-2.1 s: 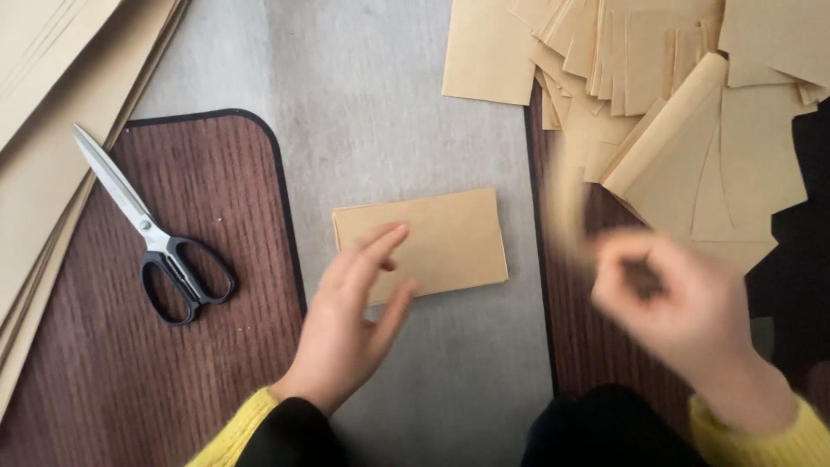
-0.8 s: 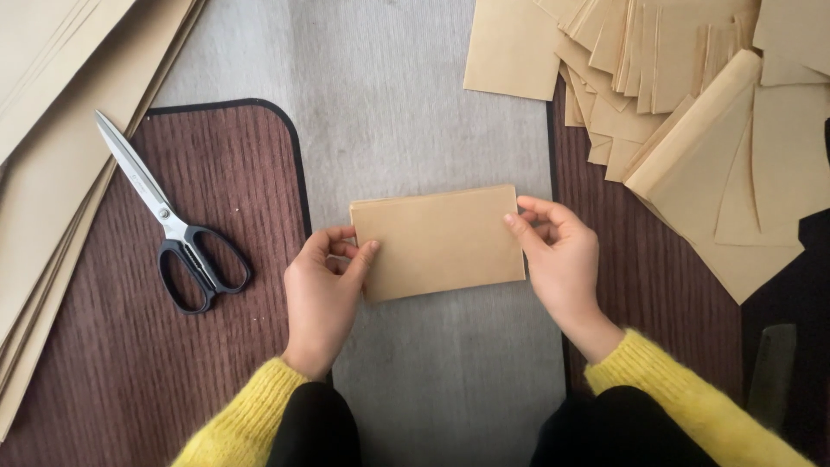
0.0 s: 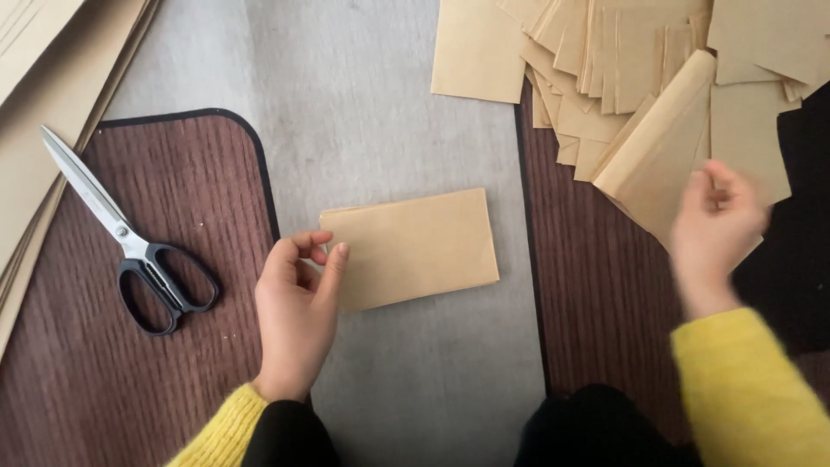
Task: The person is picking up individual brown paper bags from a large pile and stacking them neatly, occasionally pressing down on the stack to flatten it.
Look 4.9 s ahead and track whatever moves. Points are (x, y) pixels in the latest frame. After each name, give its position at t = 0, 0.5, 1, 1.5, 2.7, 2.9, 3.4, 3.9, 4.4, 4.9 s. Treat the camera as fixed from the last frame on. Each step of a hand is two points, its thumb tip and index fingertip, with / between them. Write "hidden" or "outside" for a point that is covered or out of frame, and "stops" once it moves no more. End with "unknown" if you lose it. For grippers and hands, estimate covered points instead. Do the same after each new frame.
brown paper bag: (750, 143) (743, 149) (630, 161) (433, 285) (411, 250) stops
brown paper bag: hidden hidden hidden (725, 163) (725, 163) (725, 163) (725, 163) (730, 159) (729, 152) (678, 186)
left hand: (339, 251)/(331, 241) (361, 262)/(363, 254) (394, 275)/(388, 228) (370, 282)/(369, 285) (341, 254)/(313, 238) (341, 254)/(322, 245) (339, 252)/(320, 240) (335, 252)/(320, 222) (347, 263)/(334, 228) (368, 270)/(362, 228)
right hand: (703, 175)/(705, 166) (716, 187)/(721, 174) (666, 217)/(649, 223) (522, 271)/(524, 221) (495, 224)/(502, 212) (487, 232)/(492, 220) (496, 230)/(500, 216) (681, 196)/(716, 189) (726, 201)/(726, 193) (684, 192)/(691, 183)

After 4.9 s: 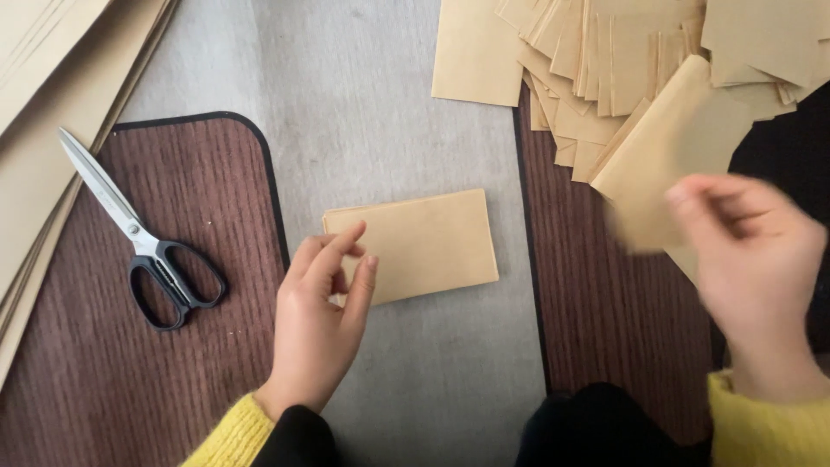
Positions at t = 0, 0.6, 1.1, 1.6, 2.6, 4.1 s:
brown paper bag: (668, 182) (436, 262) (413, 242) stops
brown paper bag: hidden (694, 164) (694, 164) (694, 164) (694, 164) (470, 333)
left hand: (368, 263)/(363, 223) (352, 267)/(356, 270) (346, 263)/(338, 256) (349, 265)/(334, 261) (348, 268)/(329, 255) (388, 294)/(394, 301)
right hand: (677, 189)/(684, 181) (524, 266)/(522, 249) (491, 229)/(492, 218) (490, 235)/(496, 223) (488, 238)/(491, 223) (542, 304)/(522, 300)

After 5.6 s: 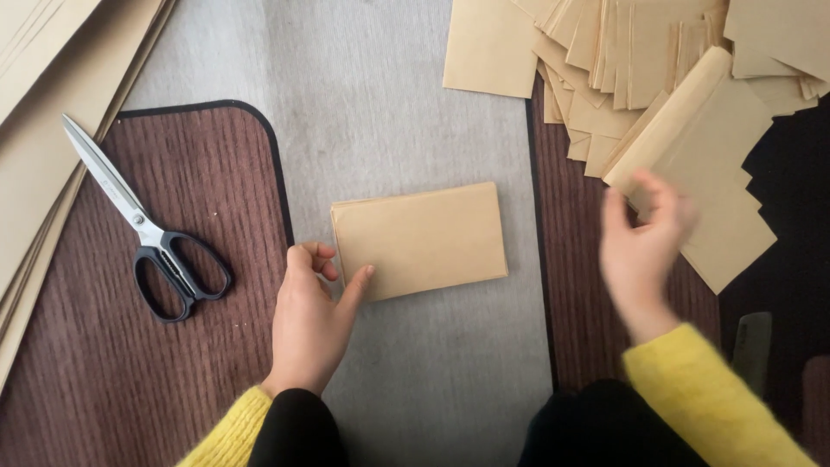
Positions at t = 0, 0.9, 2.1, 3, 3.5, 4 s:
brown paper bag: (700, 148) (535, 284) (421, 247) (424, 237) stops
brown paper bag: hidden (704, 153) (704, 153) (703, 151) (690, 156) (454, 292)
left hand: (366, 273)/(333, 261) (392, 274)/(382, 218) (345, 232)/(338, 227) (348, 244)/(355, 232) (368, 251)/(377, 240) (371, 262)/(374, 245)
right hand: (614, 192)/(635, 173) (574, 279)/(563, 277) (498, 247)/(505, 230) (642, 216)/(659, 194) (685, 215)/(696, 218) (545, 257)/(537, 249)

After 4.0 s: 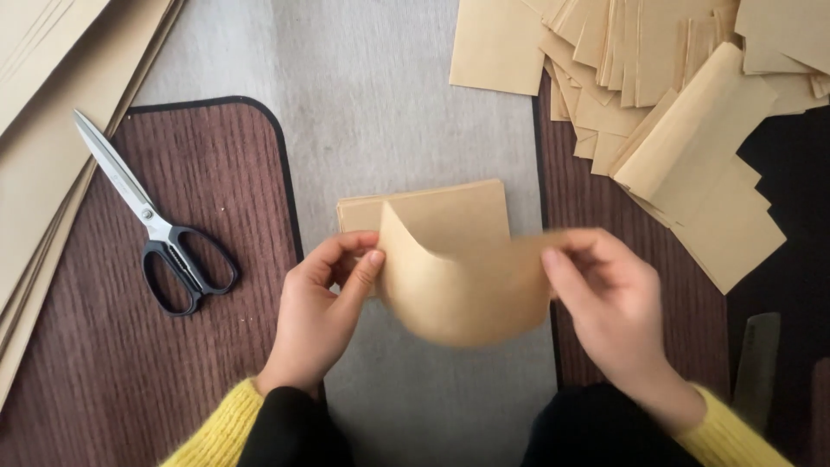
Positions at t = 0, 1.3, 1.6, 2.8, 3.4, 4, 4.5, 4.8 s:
brown paper bag: (460, 288) (422, 239) (423, 241) (423, 241) hidden hidden hidden hidden
brown paper bag: (691, 130) (691, 130) (691, 130) (642, 180) (429, 243) (420, 240) stops
left hand: (377, 259)/(380, 242) (349, 251)/(338, 240) (344, 251)/(330, 238) (397, 265)/(399, 231) (335, 262)/(332, 222) (348, 263)/(339, 224) (348, 259)/(339, 222) (367, 262)/(368, 231)
right hand: (551, 255)/(543, 247) (482, 236)/(501, 212) (540, 216)/(545, 198) (788, 190)/(767, 135) (501, 217)/(518, 212) (476, 233)/(490, 203) (546, 201)/(573, 171) (574, 211)/(673, 183)

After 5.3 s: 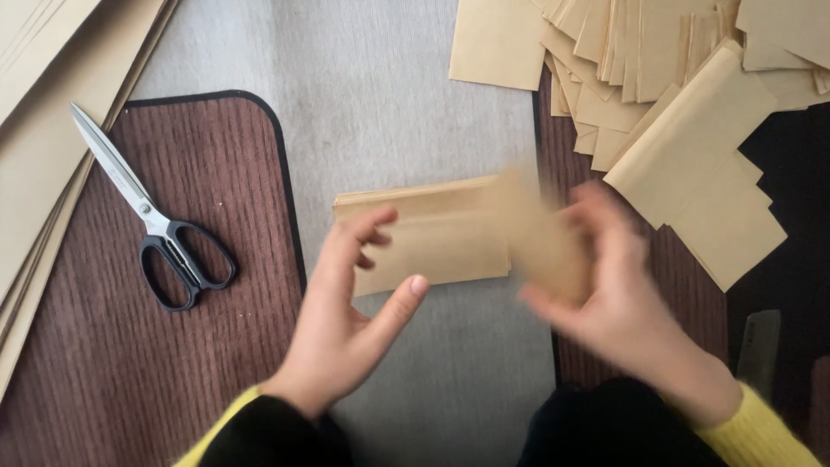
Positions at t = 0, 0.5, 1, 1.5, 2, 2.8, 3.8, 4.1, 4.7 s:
brown paper bag: (542, 240) (443, 261) (427, 237) (423, 235) (425, 236) (425, 236) (425, 236) (425, 236) hidden
brown paper bag: (691, 136) (691, 136) (691, 136) (691, 136) (691, 136) (691, 136) (693, 133) (693, 134) (426, 240)
left hand: (420, 281)/(395, 212) (377, 276)/(377, 271) (368, 251)/(338, 226) (366, 249)/(335, 198) (470, 294)/(446, 191) (448, 254)/(446, 189) (450, 303)/(452, 251) (432, 305)/(451, 254) (425, 319)/(441, 289)
right hand: (528, 304)/(585, 192) (532, 256)/(533, 222) (499, 226)/(512, 207) (498, 223)/(511, 200) (462, 259)/(502, 188) (458, 259)/(463, 206) (615, 201)/(646, 168) (650, 191)/(649, 184) (500, 254)/(499, 247)

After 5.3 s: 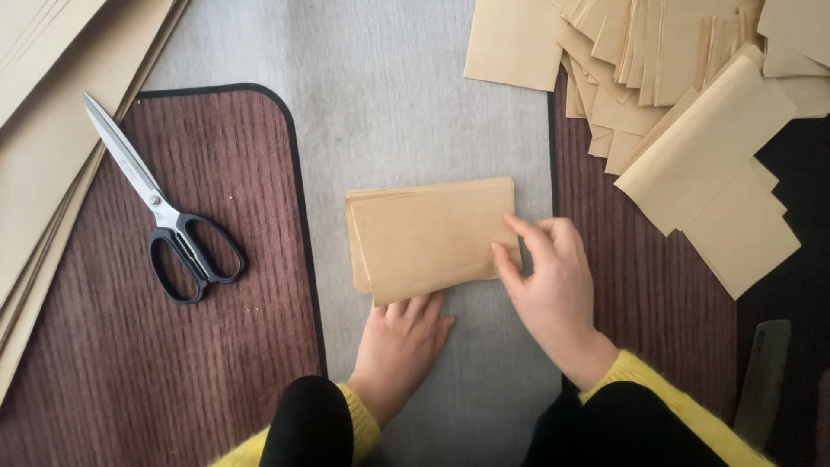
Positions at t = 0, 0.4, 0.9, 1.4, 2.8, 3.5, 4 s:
left hand: (452, 322)/(444, 278) (462, 359)/(475, 328) (456, 289)/(455, 197) (455, 288)/(452, 197) (454, 295)/(452, 195) (446, 297)/(452, 256) (440, 308)/(452, 262)
right hand: (498, 247)/(509, 216) (494, 247)/(504, 219) (492, 247)/(507, 217) (496, 251)/(513, 207) (462, 257)/(468, 203) (458, 243)/(462, 192) (617, 207)/(653, 185)

